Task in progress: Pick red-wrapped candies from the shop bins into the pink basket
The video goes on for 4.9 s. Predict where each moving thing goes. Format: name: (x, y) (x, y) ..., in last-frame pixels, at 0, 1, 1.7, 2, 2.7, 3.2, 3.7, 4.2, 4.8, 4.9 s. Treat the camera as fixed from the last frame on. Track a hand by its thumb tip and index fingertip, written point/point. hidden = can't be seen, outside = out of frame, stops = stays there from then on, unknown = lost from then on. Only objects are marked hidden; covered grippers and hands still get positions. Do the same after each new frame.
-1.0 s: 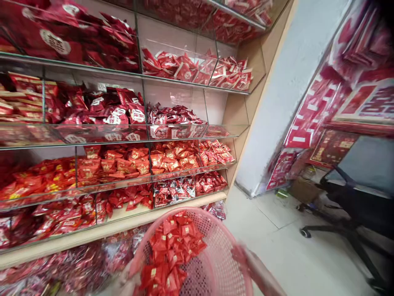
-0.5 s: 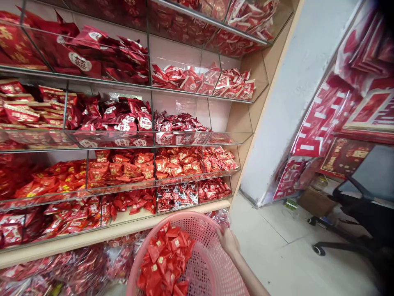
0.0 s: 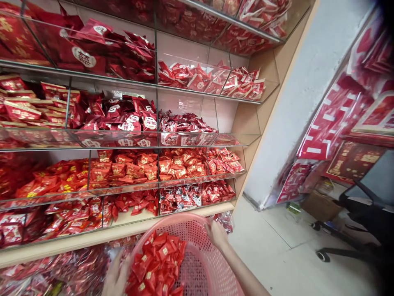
pink plastic basket: (183, 268) (186, 261) (187, 261) (188, 259) (189, 260) stops
red and gold candy packet: (182, 246) (187, 235) (184, 233) (176, 233) (176, 235) (174, 237) hidden hidden hidden hidden
right hand: (208, 222)/(208, 224) (199, 234)/(193, 226) (188, 236)/(186, 232) (183, 236)/(176, 231) (179, 230)/(175, 229) (177, 230)/(177, 236) (181, 230)/(183, 229) (180, 236)/(180, 232) (174, 235)/(171, 228) (174, 235)/(172, 228)

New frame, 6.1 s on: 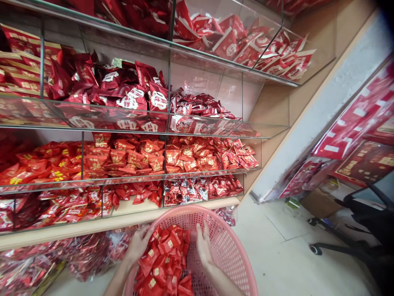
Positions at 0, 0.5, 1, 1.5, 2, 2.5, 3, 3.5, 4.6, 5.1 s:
pink plastic basket: (190, 261) (191, 266) (184, 267) (182, 265) (179, 267) (179, 257) (177, 254) (179, 254) (181, 263) (181, 261)
left hand: (154, 228)/(156, 228) (153, 231)/(156, 231) (142, 236)/(143, 242) (153, 221)/(150, 231) (147, 225)/(147, 224) (148, 224)/(148, 226) (141, 227)/(142, 231) (140, 229)/(142, 232) stops
right hand: (196, 225)/(201, 219) (233, 236)/(229, 225) (227, 245)/(222, 231) (227, 246)/(222, 230) (221, 245)/(217, 228) (218, 235)/(215, 223) (211, 220)/(209, 215) (196, 190)/(194, 194) (188, 236)/(188, 241) (189, 231)/(187, 236)

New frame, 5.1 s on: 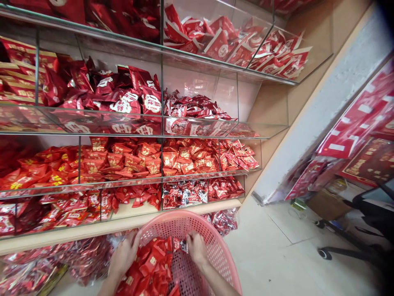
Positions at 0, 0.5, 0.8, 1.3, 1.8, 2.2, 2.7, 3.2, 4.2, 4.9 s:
red and white cartoon candy packet: hidden hidden hidden (194, 205) (185, 257) (182, 260) stops
red and white cartoon candy packet: hidden hidden hidden hidden hidden hidden hidden (205, 190) (204, 197) (196, 246)
right hand: (188, 234)/(187, 239) (190, 193)/(192, 196) (188, 192)/(192, 196) (199, 205)/(201, 208) (186, 248)/(191, 246) (187, 252)/(189, 250) (192, 221)/(194, 225) (204, 195)/(205, 188) (206, 194)/(206, 200) (200, 247)/(202, 246)

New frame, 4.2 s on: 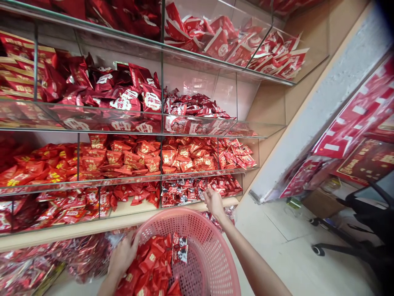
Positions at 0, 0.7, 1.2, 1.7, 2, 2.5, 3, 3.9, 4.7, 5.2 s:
red and white cartoon candy packet: (203, 194) (194, 242) (193, 251) stops
red and white cartoon candy packet: hidden hidden hidden hidden hidden (180, 197) (181, 203) (170, 238) stops
right hand: (204, 192)/(204, 197) (198, 244)/(200, 243) (195, 256)/(198, 255) unknown

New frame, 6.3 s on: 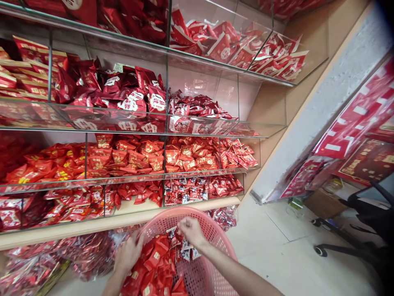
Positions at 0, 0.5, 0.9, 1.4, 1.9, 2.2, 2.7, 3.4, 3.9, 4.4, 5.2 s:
red and white cartoon candy packet: hidden hidden hidden hidden (181, 187) (186, 189) (194, 233) (191, 238) (191, 238) (191, 238) hidden
red and white cartoon candy packet: hidden hidden hidden hidden hidden hidden hidden hidden (170, 195) (173, 203) (181, 249)
right hand: (178, 223)/(180, 229) (181, 196)/(177, 187) (179, 195)/(179, 186) (178, 195)/(176, 185) (180, 188)/(177, 185) (184, 187)/(181, 184) (198, 232)/(194, 232) (184, 217)/(180, 214) (174, 202)/(166, 192) (176, 210)/(171, 198) (188, 262)/(184, 252)

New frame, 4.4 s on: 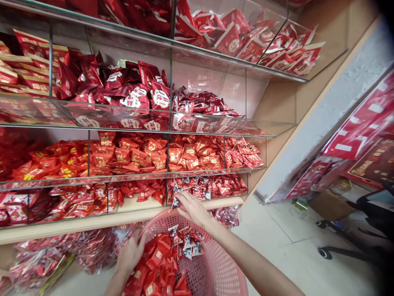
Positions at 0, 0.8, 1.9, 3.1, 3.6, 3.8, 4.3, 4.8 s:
red and white cartoon candy packet: (175, 202) (183, 247) stops
red and white cartoon candy packet: hidden hidden hidden (188, 192) (187, 202) (177, 223) (174, 226) (174, 227)
right hand: (179, 209)/(173, 197) (190, 261)/(186, 250) (183, 216)/(185, 214) (186, 193)/(192, 191) (183, 204)/(188, 200) (178, 230)/(181, 221) (178, 230)/(175, 223) (175, 227)/(176, 221)

